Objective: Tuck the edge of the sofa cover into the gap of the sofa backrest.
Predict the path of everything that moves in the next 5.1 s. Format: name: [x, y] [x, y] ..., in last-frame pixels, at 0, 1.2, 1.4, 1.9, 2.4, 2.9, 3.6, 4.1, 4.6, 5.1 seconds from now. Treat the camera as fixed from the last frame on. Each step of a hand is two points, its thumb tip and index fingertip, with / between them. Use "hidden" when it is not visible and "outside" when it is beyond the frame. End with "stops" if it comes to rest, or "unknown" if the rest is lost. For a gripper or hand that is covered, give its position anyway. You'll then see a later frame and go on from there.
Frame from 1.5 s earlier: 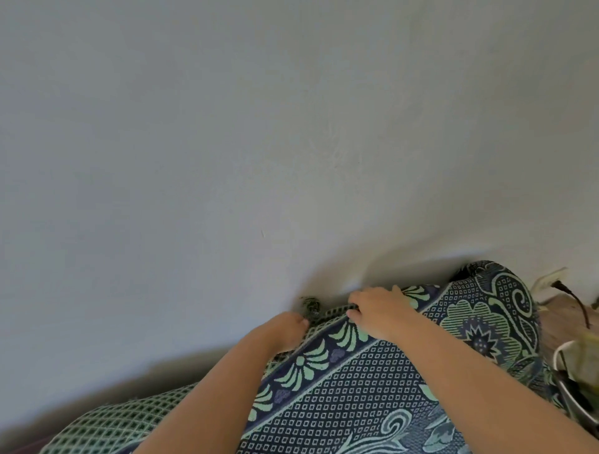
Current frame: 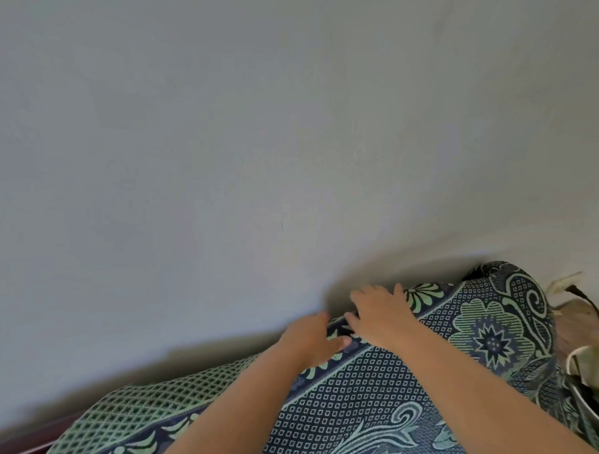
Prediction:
green and navy patterned sofa cover: [351, 403] [237, 418] [237, 418] [237, 418] [237, 418] [237, 418] [237, 418] outside outside outside
left hand: [344, 334]/[328, 321] [140, 350]/[158, 341] outside unknown
right hand: [344, 310]/[353, 298] [258, 297]/[264, 314] [132, 351]/[145, 365] unknown

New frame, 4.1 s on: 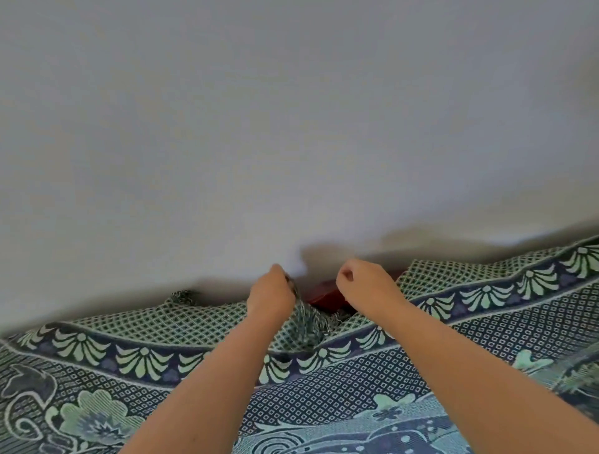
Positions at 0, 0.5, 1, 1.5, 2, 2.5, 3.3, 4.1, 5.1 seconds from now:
green and navy patterned sofa cover: [323, 384] [312, 365] [330, 370] [345, 366] [344, 366] [344, 361] [346, 369] [346, 369] [276, 362]
left hand: [282, 283]/[281, 280] [238, 259]/[236, 246] [314, 281]/[312, 265] [322, 266]/[322, 262] [314, 269]/[327, 247] [318, 268]/[324, 258] [347, 286]/[339, 272] [345, 291]/[334, 273] [163, 312]/[171, 297]
right hand: [338, 271]/[337, 279] [325, 278]/[326, 272] [338, 269]/[349, 268] [356, 259]/[350, 259] [360, 273]/[354, 268] [354, 268]/[349, 255] [353, 278]/[375, 259] [365, 289]/[359, 266] [252, 296]/[256, 276]

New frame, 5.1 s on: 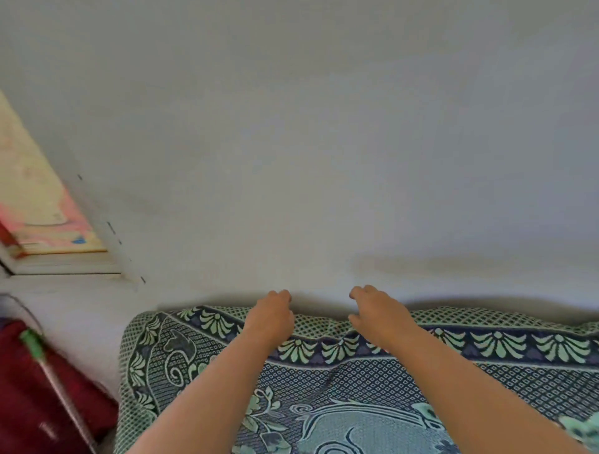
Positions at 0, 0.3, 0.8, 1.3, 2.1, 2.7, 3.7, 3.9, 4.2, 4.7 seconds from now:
green and navy patterned sofa cover: [337, 388] [337, 388] [337, 388] [320, 392] [316, 398] stops
left hand: [286, 307]/[288, 299] [234, 321]/[241, 310] [241, 301]/[246, 292] [263, 320]/[265, 302] [262, 306]/[267, 308] [248, 298]/[250, 300] [260, 318]/[261, 316] [260, 308]/[265, 312] [260, 304]/[259, 313] [254, 317]/[263, 304]
right hand: [349, 307]/[350, 294] [299, 324]/[305, 313] [264, 300]/[273, 288] [264, 328]/[276, 304] [270, 316]/[279, 310] [270, 320]/[275, 306] [264, 319]/[273, 315] [263, 316]/[271, 316] [262, 319]/[271, 302] [263, 318]/[267, 306]

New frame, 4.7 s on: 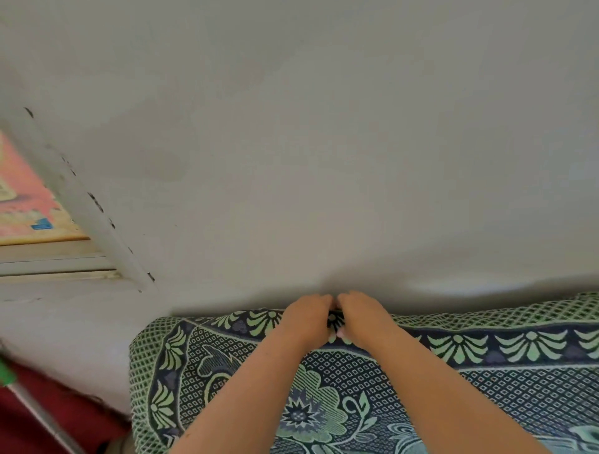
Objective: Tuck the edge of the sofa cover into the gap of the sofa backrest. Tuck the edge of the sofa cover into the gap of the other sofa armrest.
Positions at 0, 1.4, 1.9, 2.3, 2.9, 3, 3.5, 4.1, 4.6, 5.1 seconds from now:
green and navy patterned sofa cover: [351, 388] [469, 382] stops
left hand: [327, 322]/[333, 303] [340, 213]/[380, 192] unknown
right hand: [340, 322]/[338, 304] outside unknown

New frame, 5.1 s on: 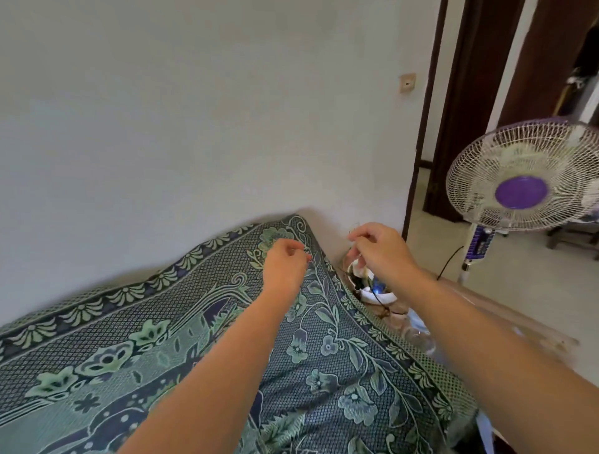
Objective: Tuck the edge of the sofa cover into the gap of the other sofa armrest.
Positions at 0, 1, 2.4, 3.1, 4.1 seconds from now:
green and navy patterned sofa cover: [290, 360] [287, 309] [284, 336] [293, 343] [303, 346]
left hand: [296, 253]/[304, 246] [341, 311]/[337, 309] [359, 327]/[352, 331] [397, 351]/[383, 353] [419, 370]/[406, 368]
right hand: [356, 238]/[345, 238] [351, 288]/[351, 294] [350, 324]/[356, 318] [376, 344]/[385, 331] [394, 363]/[396, 345]

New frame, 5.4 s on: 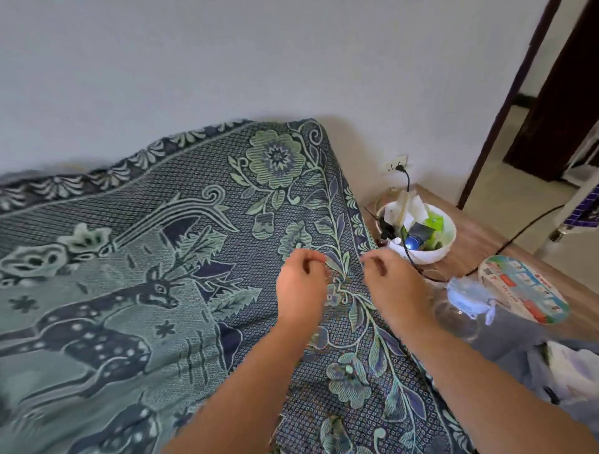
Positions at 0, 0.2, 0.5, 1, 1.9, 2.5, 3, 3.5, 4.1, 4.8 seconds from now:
green and navy patterned sofa cover: [206, 300] [206, 300] [206, 300] [206, 300] [206, 300] [206, 300] [206, 300] [206, 300] outside outside
left hand: [310, 263]/[327, 260] [242, 224]/[259, 214] outside unknown
right hand: [367, 256]/[357, 258] [316, 211]/[300, 216] [67, 95]/[46, 111] unknown

